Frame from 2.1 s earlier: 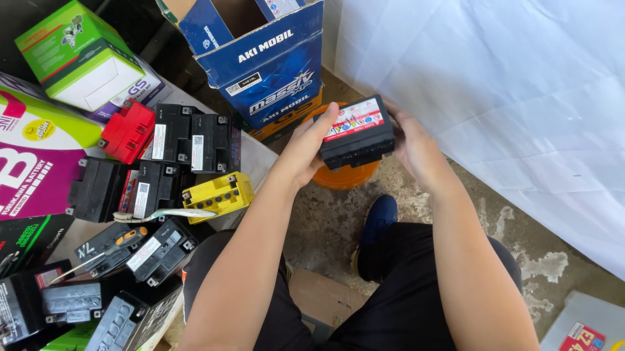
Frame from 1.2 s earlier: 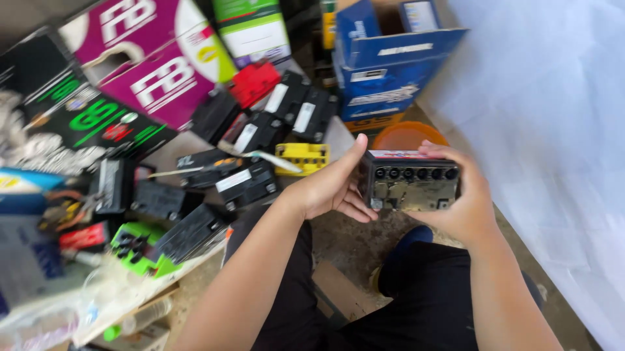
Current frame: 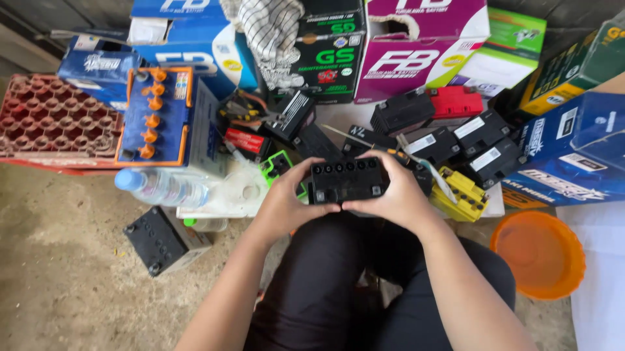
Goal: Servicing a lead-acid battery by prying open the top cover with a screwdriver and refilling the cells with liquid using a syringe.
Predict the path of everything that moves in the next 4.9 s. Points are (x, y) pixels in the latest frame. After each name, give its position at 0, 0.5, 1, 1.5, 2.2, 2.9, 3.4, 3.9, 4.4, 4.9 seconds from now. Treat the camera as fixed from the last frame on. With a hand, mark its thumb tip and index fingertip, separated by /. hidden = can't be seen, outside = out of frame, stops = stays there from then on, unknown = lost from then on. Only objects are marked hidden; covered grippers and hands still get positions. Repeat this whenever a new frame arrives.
black battery with red-and-white label and six open cells: (347, 181) (344, 181) (343, 181) (343, 176) (336, 176) (342, 183) (340, 185) (336, 190) stops
left hand: (337, 215)/(323, 160) (334, 217)/(321, 164) (338, 214)/(314, 164) (338, 234)/(313, 177) (315, 202)/(317, 128) (340, 208)/(317, 161) (343, 211)/(316, 164) (248, 147)/(235, 133) (263, 182)/(254, 139) (252, 171)/(251, 134)
right hand: (349, 209)/(363, 158) (342, 213)/(360, 157) (359, 206)/(373, 152) (324, 215)/(372, 165) (338, 219)/(357, 150) (361, 207)/(370, 149) (359, 208)/(365, 144) (378, 201)/(393, 143) (378, 201)/(394, 142) (377, 196)/(395, 142)

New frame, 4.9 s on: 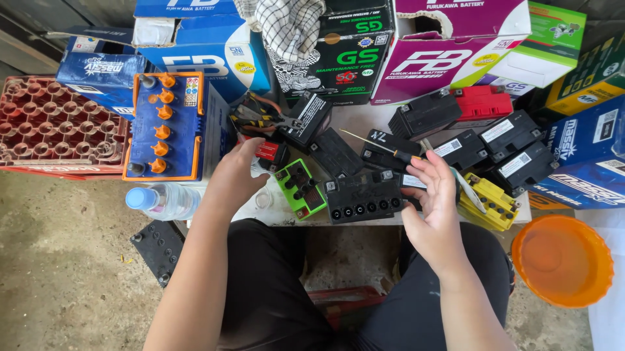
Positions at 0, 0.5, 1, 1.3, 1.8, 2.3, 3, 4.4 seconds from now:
clear plastic syringe: (258, 170) (404, 234) outside outside (614, 305) (614, 303) (620, 299) (445, 168)
left hand: (266, 180)/(263, 140) (414, 316)/(415, 258) outside outside outside/(619, 295) (623, 311)/(604, 287) (614, 308)/(593, 284) (414, 154)/(430, 128)
right hand: (407, 209)/(430, 152) (468, 241)/(502, 207) outside (618, 336)/outside (599, 305)/(612, 297) (607, 303)/(619, 295) (618, 304)/outside (442, 170)/(438, 149)

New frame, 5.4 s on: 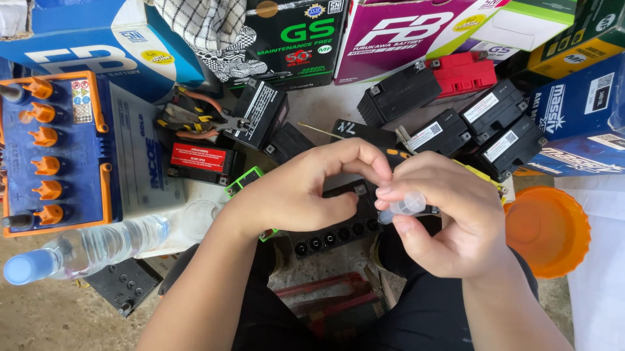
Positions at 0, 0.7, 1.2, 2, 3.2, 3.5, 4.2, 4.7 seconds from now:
clear plastic syringe: (400, 208) (393, 211) (395, 209) (391, 198) (397, 196) (401, 196) (411, 193) (413, 192)
left hand: (340, 207)/(382, 181) (376, 232)/(396, 216) (393, 234)/(402, 220) (390, 228)/(397, 215) (397, 228)/(404, 215) (398, 228)/(404, 217) (403, 226)/(412, 219) (404, 226)/(412, 216)
right hand: (394, 217)/(388, 197) (390, 220)/(379, 200) (389, 219)/(383, 200) (384, 204)/(385, 191) (396, 182)/(399, 172) (402, 180)/(404, 170) (415, 173)/(419, 162) (420, 171)/(427, 159)

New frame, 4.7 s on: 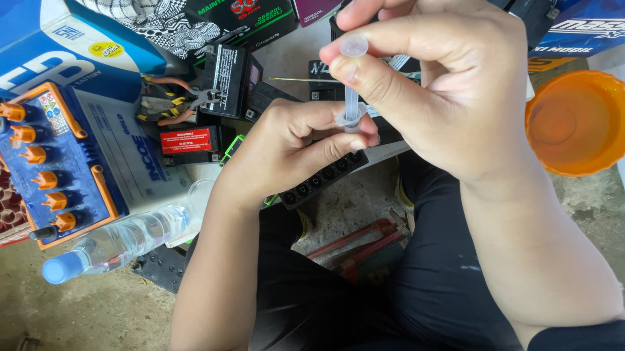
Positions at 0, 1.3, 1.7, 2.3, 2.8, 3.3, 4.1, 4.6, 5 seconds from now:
clear plastic syringe: (352, 100) (352, 103) (369, 128) (154, 188) (115, 188) (127, 186) (129, 187) (123, 187) (268, 113)
left hand: (360, 144)/(369, 132) (361, 146)/(369, 134) (359, 171)/(371, 142) (183, 208)/(184, 182) (163, 203)/(145, 199) (171, 200)/(149, 202) (170, 199)/(150, 200) (170, 214)/(144, 190) (256, 160)/(269, 86)
right hand: (343, 69)/(342, 51) (342, 71)/(341, 56) (346, 123)/(347, 85) (148, 194)/(118, 183) (123, 180)/(74, 181) (141, 182)/(96, 179) (152, 180)/(105, 188) (161, 178)/(97, 181) (310, 124)/(259, 56)

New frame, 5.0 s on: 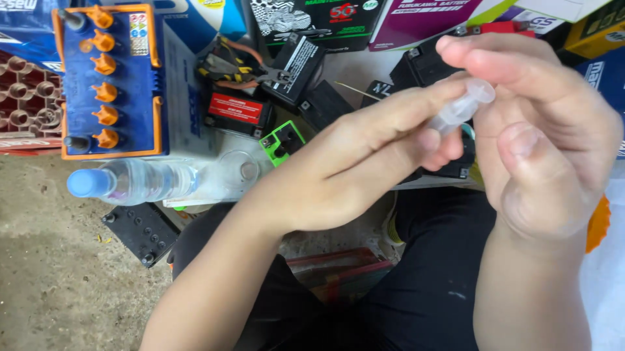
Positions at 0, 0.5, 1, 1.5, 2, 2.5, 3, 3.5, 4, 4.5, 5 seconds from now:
clear plastic syringe: (455, 112) (468, 106) (466, 107) (462, 112) (451, 138) (430, 158) (422, 164) (419, 154) stops
left hand: (415, 150)/(469, 89) (446, 130)/(485, 101) (445, 129)/(481, 107) (439, 133)/(476, 115) (431, 162)/(459, 148) (414, 178)/(428, 165) (409, 181)/(422, 164) (398, 174)/(413, 162) (398, 174)/(411, 162) (400, 176)/(412, 162) (408, 175)/(421, 161)
right hand: (510, 133)/(481, 61) (476, 101)/(459, 75) (471, 109)/(461, 83) (463, 112)/(458, 89) (443, 149)/(440, 120) (429, 167)/(421, 142) (421, 177)/(420, 152) (410, 164)/(419, 142) (410, 158)/(422, 140) (408, 155)/(426, 136) (409, 149)/(431, 128)

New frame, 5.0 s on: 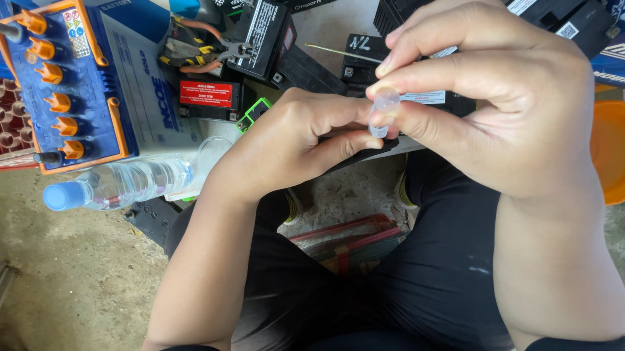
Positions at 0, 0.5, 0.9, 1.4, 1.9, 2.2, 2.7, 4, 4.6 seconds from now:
clear plastic syringe: (381, 119) (382, 116) (384, 119) (388, 114) (394, 110) stops
left hand: (375, 144)/(386, 126) (379, 146)/(389, 128) (382, 147)/(392, 132) (384, 145)/(394, 133) (391, 144)/(401, 132) stops
right hand: (367, 115)/(387, 86) (377, 111)/(389, 85) (384, 107)/(393, 82) (383, 100)/(400, 77) (389, 91)/(407, 66) (385, 98)/(403, 66) (386, 93)/(405, 64) (390, 95)/(405, 66) (388, 98)/(407, 66)

